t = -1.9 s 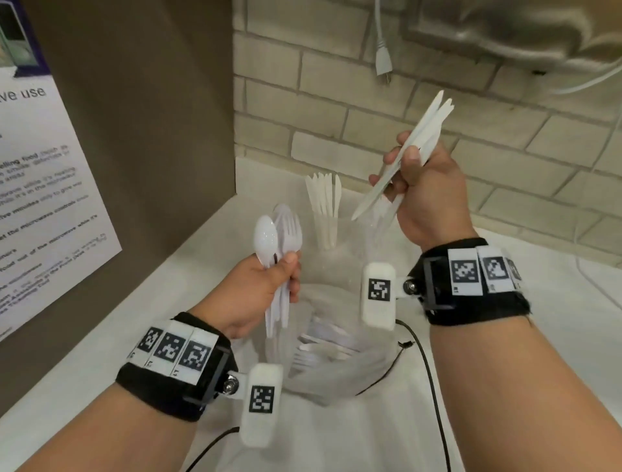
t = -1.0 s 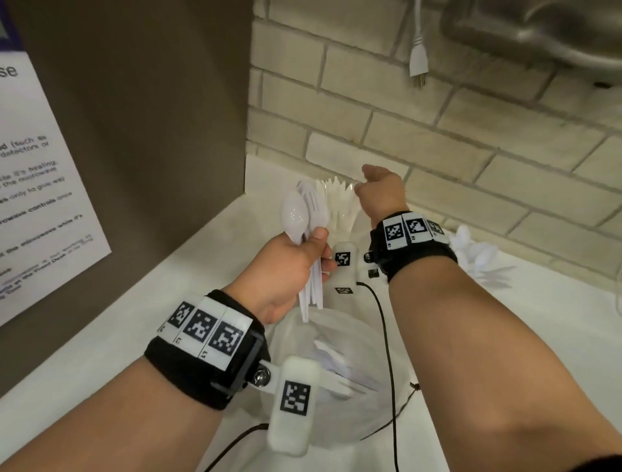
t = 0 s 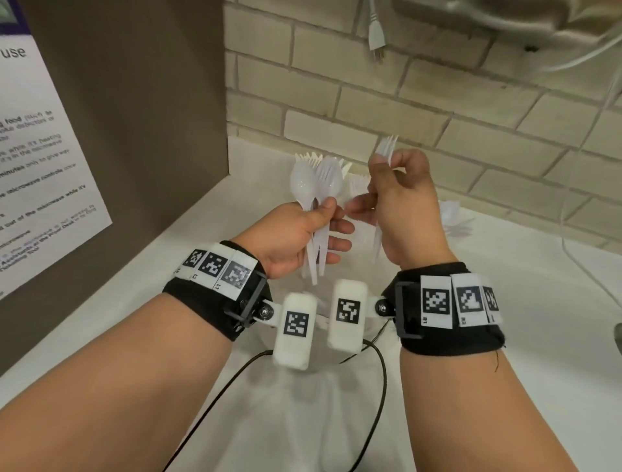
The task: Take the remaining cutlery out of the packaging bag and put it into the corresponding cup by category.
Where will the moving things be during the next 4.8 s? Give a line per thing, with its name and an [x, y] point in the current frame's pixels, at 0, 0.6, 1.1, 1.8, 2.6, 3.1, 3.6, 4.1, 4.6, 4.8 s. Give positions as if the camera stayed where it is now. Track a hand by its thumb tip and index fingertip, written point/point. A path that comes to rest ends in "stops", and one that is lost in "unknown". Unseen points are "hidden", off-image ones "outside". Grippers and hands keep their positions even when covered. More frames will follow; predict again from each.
bunch of plastic spoons and forks: [315, 204] [347, 217] [347, 234] [335, 223] [344, 209] [340, 212] [360, 198] [384, 229] [460, 194] hidden
bunch of white plastic forks: [383, 170] [379, 197] [389, 218] [372, 216] [425, 141] hidden hidden hidden hidden hidden
left hand: [334, 200]/[347, 217] [367, 209]/[374, 228] [370, 223]/[378, 249] [349, 210]/[364, 224] [355, 202]/[371, 210] [351, 204]/[365, 215] [391, 227]/[378, 221] [368, 281]/[350, 247] [341, 292]/[346, 276] [335, 292]/[345, 279]
right hand: [376, 154]/[382, 164] [369, 197]/[373, 193] [361, 206]/[374, 194] [356, 204]/[359, 200] [425, 128]/[418, 122] [375, 169]/[391, 162] [351, 183]/[366, 162] [398, 209]/[393, 203] [492, 183]/[479, 154] [464, 211]/[450, 187]

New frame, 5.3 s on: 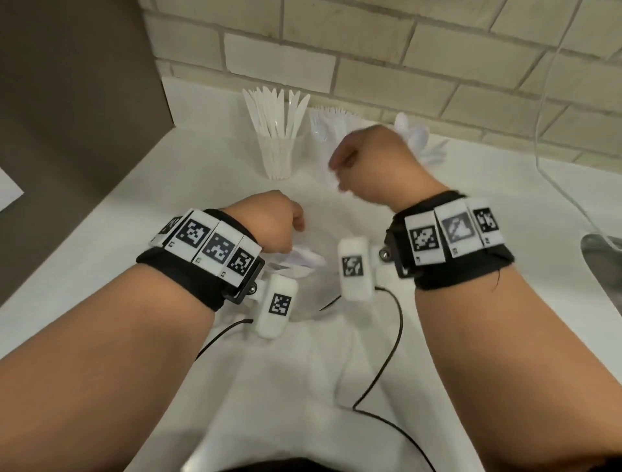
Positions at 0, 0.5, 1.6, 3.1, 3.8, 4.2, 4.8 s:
bunch of mixed plastic cutlery: hidden [287, 271] [285, 269] [352, 124] [339, 107] [337, 116] [312, 144]
translucent drawstring bag: [309, 271] [292, 280] [293, 283] [284, 281] stops
left hand: [285, 244]/[302, 226] [262, 291]/[288, 232] [256, 307]/[281, 227] [274, 134]/[292, 169] [295, 179]/[324, 214] [291, 167]/[321, 207] [314, 151]/[317, 176]
right hand: [343, 172]/[328, 169] [297, 284]/[298, 257] [278, 289]/[283, 270] [323, 119]/[337, 98] [304, 113]/[311, 110] [294, 118]/[313, 113] [275, 183]/[273, 173]

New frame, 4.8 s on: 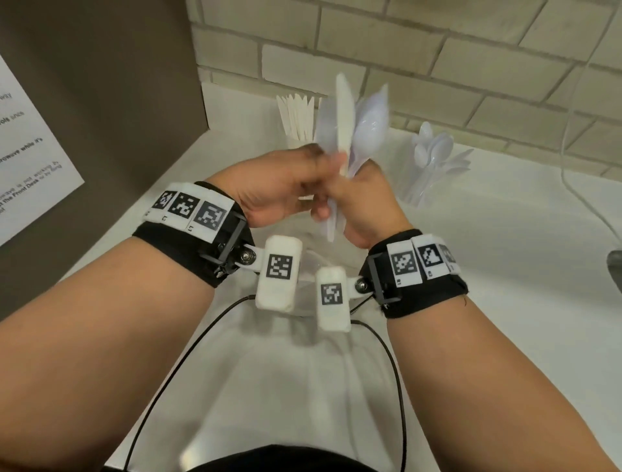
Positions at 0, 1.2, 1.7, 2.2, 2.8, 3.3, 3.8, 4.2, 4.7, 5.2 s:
bunch of mixed plastic cutlery: [348, 146] [294, 177] [289, 171] [294, 183] [277, 176] [270, 161] [279, 163] [301, 150] [310, 163] [304, 153]
pair of white plastic knives: hidden hidden [372, 126] [351, 113] [381, 110] [338, 67] hidden hidden hidden hidden
left hand: [352, 152]/[349, 176] [330, 189]/[349, 176] [319, 178]/[325, 185] [325, 183]/[328, 190] [305, 185]/[314, 176] [293, 164]/[291, 164] [296, 169]/[299, 167] [319, 166]/[321, 166] [332, 194]/[316, 176] [330, 200]/[310, 162]
right hand: [310, 181]/[310, 172] [319, 147]/[307, 147] [339, 111]/[345, 118] [324, 115]/[323, 138] [375, 85]/[361, 85] [333, 58]/[322, 47] [326, 94]/[321, 68] [285, 139]/[314, 143] [311, 153]/[316, 153] [325, 158]/[319, 146]

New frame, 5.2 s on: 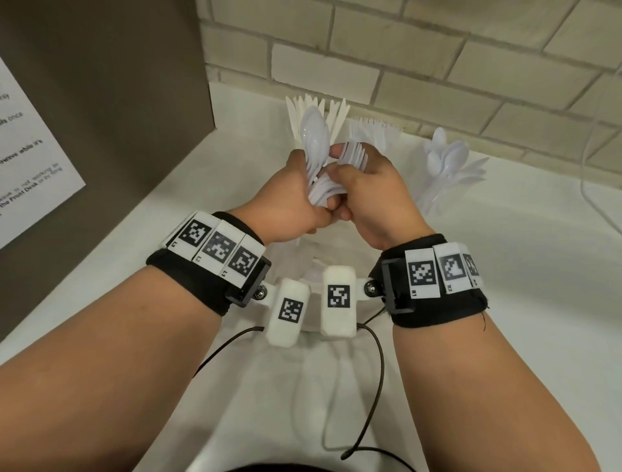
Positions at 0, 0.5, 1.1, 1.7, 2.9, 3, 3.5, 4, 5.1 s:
bunch of mixed plastic cutlery: [314, 161] [306, 175] [314, 158] [314, 168] [360, 188] [362, 190] [506, 123] hidden hidden
bunch of white plastic forks: [336, 175] [358, 189] [429, 87] hidden hidden hidden hidden hidden hidden
translucent drawstring bag: [315, 277] [315, 277] [315, 277] [315, 277] [315, 277] [315, 277] [345, 277] [362, 279] [342, 293]
left hand: [339, 210]/[320, 170] [316, 179]/[326, 182] [325, 159]/[341, 162] [335, 183]/[350, 172] [374, 215]/[359, 212] [369, 214]/[352, 215] [315, 290]/[332, 233] [321, 303]/[349, 234] [316, 316]/[328, 256]
right hand: [336, 168]/[330, 154] [374, 159]/[363, 154] [426, 88]/[428, 76] [392, 102]/[405, 86] [375, 167]/[361, 160] [379, 170]/[362, 165] [563, 101]/[550, 74] [463, 168]/[457, 148] [360, 304]/[357, 262]

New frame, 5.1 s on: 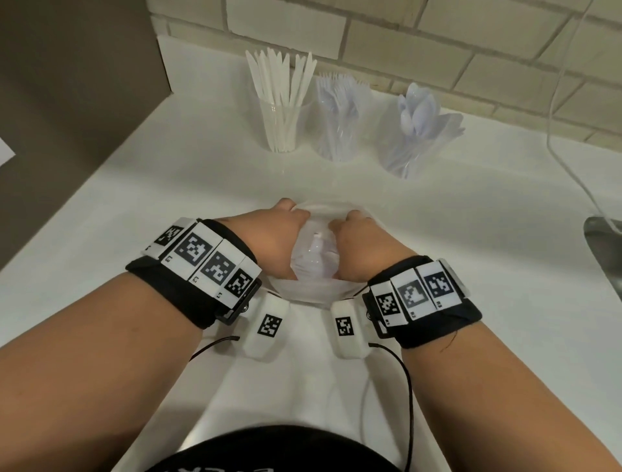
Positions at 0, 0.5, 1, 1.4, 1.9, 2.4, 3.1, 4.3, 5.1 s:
bunch of mixed plastic cutlery: [316, 255] [311, 264] [306, 258] [301, 267] [305, 262] [368, 202] [342, 86] [312, 125] [291, 111]
left hand: [291, 283]/[302, 223] [279, 269]/[296, 205] [280, 269]/[291, 202] [279, 277]/[290, 209] [281, 293]/[295, 215] [265, 294]/[275, 220] [286, 136]/[326, 148] [342, 131]/[345, 148] [321, 124]/[327, 161]
right hand: [336, 268]/[331, 227] [327, 278]/[322, 240] [321, 272]/[326, 238] [316, 276]/[318, 267] [317, 281]/[317, 266] [338, 195]/[341, 200] [297, 89]/[311, 80] [289, 183]/[283, 186] [276, 207]/[277, 208]

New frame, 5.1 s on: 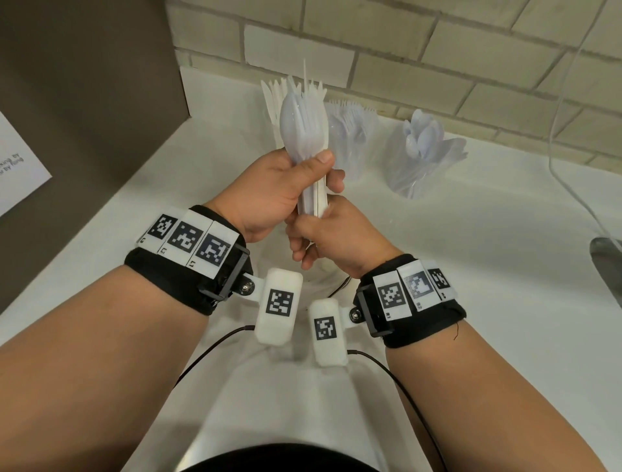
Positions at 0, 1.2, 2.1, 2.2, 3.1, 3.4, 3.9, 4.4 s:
bunch of mixed plastic cutlery: [309, 146] [300, 198] [292, 204] [295, 207] [281, 209] [282, 201] [281, 192] [264, 192]
bunch of white plastic knives: hidden [333, 141] [373, 144] [365, 149] [356, 164] [345, 169] [333, 176] [344, 179]
left hand: [333, 152]/[338, 186] [325, 202]/[335, 208] [312, 213]/[325, 212] [313, 218]/[328, 216] [311, 208]/[329, 211] [309, 195]/[321, 207] [306, 182]/[320, 205] [283, 176]/[295, 194]
right hand: [289, 227]/[290, 228] [327, 146]/[324, 154] [330, 136]/[334, 132] [322, 151]/[324, 149] [328, 149]/[330, 148] [321, 151]/[319, 151] [312, 157]/[311, 163] [350, 137]/[340, 152]

